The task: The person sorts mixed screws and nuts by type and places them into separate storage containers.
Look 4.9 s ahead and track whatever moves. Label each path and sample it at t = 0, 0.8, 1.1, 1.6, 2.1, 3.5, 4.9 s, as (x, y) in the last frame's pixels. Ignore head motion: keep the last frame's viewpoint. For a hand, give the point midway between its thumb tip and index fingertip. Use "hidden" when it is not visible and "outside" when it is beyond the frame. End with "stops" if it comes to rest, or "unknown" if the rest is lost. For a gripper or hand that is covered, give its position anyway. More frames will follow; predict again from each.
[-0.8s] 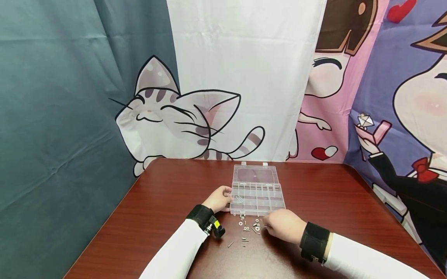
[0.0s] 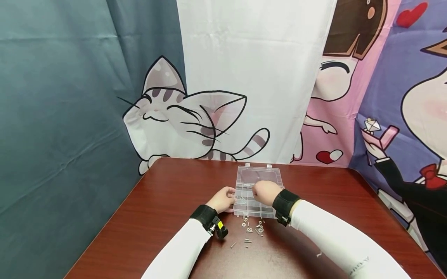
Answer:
small silver screw: (258, 226) (258, 226) (258, 226) (258, 226) (258, 226) (256, 225) (252, 194)
right hand: (252, 196) (248, 198) (247, 196) (255, 207) (256, 220) (252, 227) (249, 196)

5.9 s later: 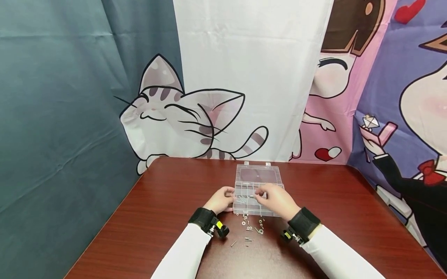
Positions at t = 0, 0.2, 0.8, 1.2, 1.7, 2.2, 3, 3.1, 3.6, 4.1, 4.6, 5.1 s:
small silver screw: (247, 237) (247, 237) (247, 237) (247, 237) (246, 237) (247, 232) (255, 194) (255, 194) hidden hidden hidden hidden
right hand: (250, 197) (253, 203) (244, 225) (239, 239) (240, 239) (242, 231) (250, 194) (250, 195) (249, 195) (250, 195) (249, 204) (238, 216)

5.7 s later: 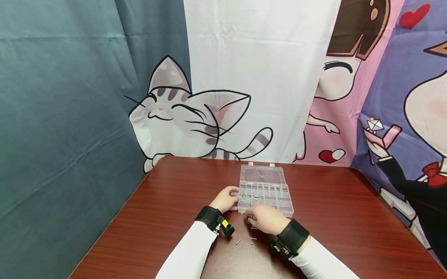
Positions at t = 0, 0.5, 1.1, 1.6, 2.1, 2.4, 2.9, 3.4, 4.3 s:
small silver screw: hidden hidden (248, 215) (249, 215) (250, 212) (254, 199) (260, 191) (260, 194) hidden
right hand: (240, 219) (240, 218) (242, 219) (244, 218) (244, 215) (248, 201) (255, 190) (255, 194) (253, 197)

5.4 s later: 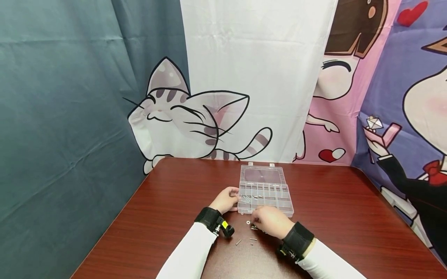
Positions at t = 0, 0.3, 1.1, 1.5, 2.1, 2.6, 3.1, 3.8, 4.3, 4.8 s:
small silver screw: (254, 222) (254, 221) (255, 219) (258, 201) (258, 192) (257, 194) hidden hidden hidden hidden
right hand: (248, 223) (250, 223) (253, 221) (254, 203) (255, 192) (255, 195) (254, 195) (260, 217) (261, 230) (261, 231)

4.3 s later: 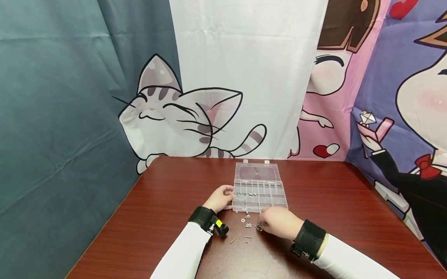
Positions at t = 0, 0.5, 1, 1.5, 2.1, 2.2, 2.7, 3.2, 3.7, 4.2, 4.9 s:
flat silver washer: (261, 228) (261, 227) (260, 225) (260, 223) (267, 197) (268, 193) (268, 193) hidden hidden hidden hidden
right hand: (256, 228) (255, 229) (255, 227) (255, 224) (262, 197) (263, 194) (261, 195) (259, 194) (260, 195) (254, 210) (238, 220)

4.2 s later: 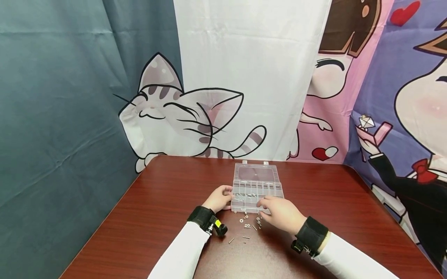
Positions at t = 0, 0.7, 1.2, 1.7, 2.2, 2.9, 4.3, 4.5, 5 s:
flat silver washer: (241, 221) (241, 221) (241, 221) (240, 222) (240, 221) (240, 222) (261, 197) (266, 196) (267, 194)
right hand: (253, 211) (237, 221) (235, 221) (237, 222) (235, 221) (237, 224) (254, 198) (260, 196) (261, 196)

